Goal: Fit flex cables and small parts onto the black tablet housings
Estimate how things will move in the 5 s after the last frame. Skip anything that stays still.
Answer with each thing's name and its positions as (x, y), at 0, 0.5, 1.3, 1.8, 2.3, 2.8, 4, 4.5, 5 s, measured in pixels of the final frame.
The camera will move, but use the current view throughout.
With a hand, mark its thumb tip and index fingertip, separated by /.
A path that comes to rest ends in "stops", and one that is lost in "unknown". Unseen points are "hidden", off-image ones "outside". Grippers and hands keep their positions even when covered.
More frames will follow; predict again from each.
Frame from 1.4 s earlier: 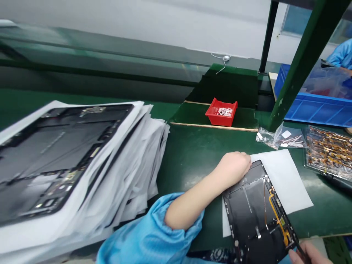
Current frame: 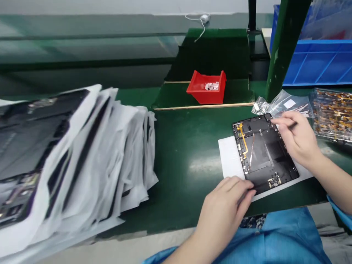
left hand: (252, 191)/(253, 190) (262, 184)/(265, 187) (260, 184)/(263, 189) (261, 185)/(264, 188) (261, 197)/(264, 187) (261, 193)/(265, 186) stops
right hand: (280, 127)/(272, 124) (281, 209)/(272, 200) (276, 207)/(268, 202) (276, 207)/(269, 202) (276, 208)/(269, 203) (276, 207)/(269, 202) (278, 205)/(270, 201) stops

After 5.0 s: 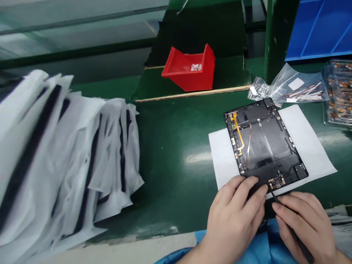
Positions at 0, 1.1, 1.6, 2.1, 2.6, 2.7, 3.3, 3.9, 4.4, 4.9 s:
black tweezers: (291, 230) (290, 227) (290, 227) (296, 227) (293, 225) (294, 226) (302, 201) (300, 199) (295, 200) (287, 199)
left hand: (260, 196)/(266, 188) (261, 195)/(266, 187) (261, 196)/(265, 189) (260, 196)/(265, 189) (260, 195)/(265, 188) (260, 194)/(266, 188) (258, 198)/(263, 191) (254, 198)/(260, 192) (251, 201)/(255, 196) (247, 202)/(248, 195)
right hand: (284, 214)/(273, 209) (282, 211)/(272, 207) (282, 212)/(272, 207) (285, 211)/(274, 206) (284, 210)/(272, 205) (285, 210)/(272, 205) (281, 191)/(272, 193) (278, 191)/(275, 198) (275, 194)/(272, 200) (269, 193)/(262, 197)

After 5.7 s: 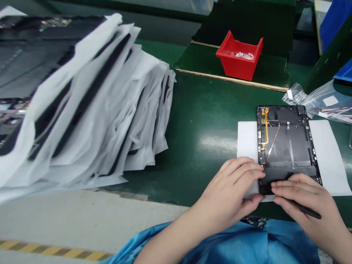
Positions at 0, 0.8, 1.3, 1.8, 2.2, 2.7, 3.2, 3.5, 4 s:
black tablet housing with orange flex cable: (287, 150) (285, 149) (285, 149) (285, 149) (284, 149) (285, 149) (283, 153) (282, 152) (265, 155)
black tweezers: (300, 208) (322, 201) (325, 200) (324, 201) (321, 202) (349, 205) outside outside outside
left hand: (258, 193)/(265, 177) (258, 191)/(264, 182) (258, 192)/(274, 187) (264, 192)/(273, 187) (264, 193)/(270, 188) (259, 187)/(261, 181) (254, 137)/(249, 131) (254, 125)/(251, 131) (250, 123)/(249, 129)
right hand: (278, 198)/(270, 195) (296, 195)/(288, 190) (298, 193)/(290, 190) (299, 193)/(291, 189) (297, 194)/(289, 191) (317, 191)/(311, 189) outside (323, 174)/(317, 164) (297, 164)/(290, 154)

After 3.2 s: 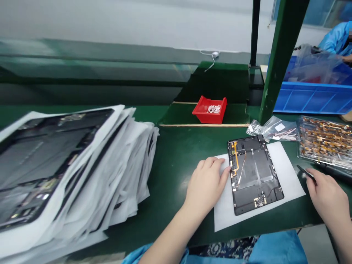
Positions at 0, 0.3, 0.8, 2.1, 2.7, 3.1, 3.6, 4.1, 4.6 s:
black tablet housing with orange flex cable: (255, 175) (254, 174) (243, 181) (242, 176) (241, 180) (236, 183) (237, 202) stops
black tweezers: (308, 174) (314, 181) stops
small red parts bin: (210, 111) (210, 111) (210, 111) (245, 118) (247, 120) stops
left hand: (228, 167)/(224, 164) (227, 157)/(227, 163) (225, 156)/(226, 161) (252, 129)/(232, 109) (229, 147)/(228, 146) (227, 155)/(227, 151) (216, 166)/(216, 157) (242, 157)/(242, 164) (243, 161)/(243, 167)
right hand: (308, 178)/(308, 170) (286, 184)/(284, 177) (267, 181)/(264, 174) (262, 186)/(258, 178) (262, 184)/(262, 174) (257, 180)/(257, 170) (253, 185)/(247, 183) (255, 160)/(250, 163) (258, 155)/(259, 153)

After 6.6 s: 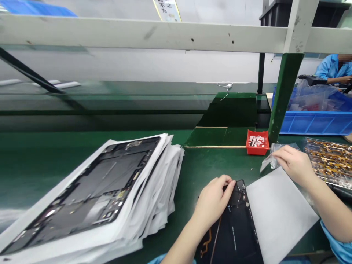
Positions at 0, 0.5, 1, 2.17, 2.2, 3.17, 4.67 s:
black tablet housing with orange flex cable: (234, 229) (237, 225) (264, 220) (271, 239) (271, 239) (231, 207) (223, 129)
white protective sheet: (279, 213) (279, 213) (279, 213) (273, 242) (273, 242) (234, 210) (223, 130)
small clear bag of tiny parts: (268, 162) (284, 152) (279, 149) (279, 149) (279, 149) (279, 149) (275, 151)
left hand: (232, 182)/(231, 188) (241, 181)/(238, 187) (269, 186)/(263, 189) (248, 207)/(247, 213) (249, 207)/(247, 212) (208, 187)/(214, 182) (242, 162)/(242, 162)
right hand: (276, 155)/(271, 155) (290, 147)/(291, 143) (279, 230)/(275, 229) (297, 246)/(296, 256) (297, 247)/outside unknown

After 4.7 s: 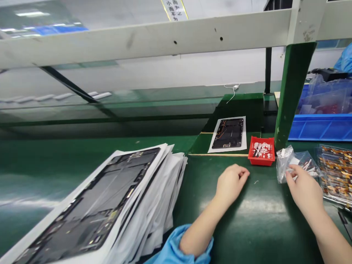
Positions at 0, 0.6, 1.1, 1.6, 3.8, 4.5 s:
small clear bag of tiny parts: (284, 163) (286, 165) (286, 167) hidden (278, 195) (274, 198)
left hand: (247, 171)/(247, 172) (259, 182)/(260, 182) (256, 181)/(257, 183) (253, 184)/(254, 182) (252, 177)/(249, 178) (269, 195)/(272, 196)
right hand: (289, 174)/(288, 169) (293, 161)/(300, 152) (291, 157)/(293, 150) unknown

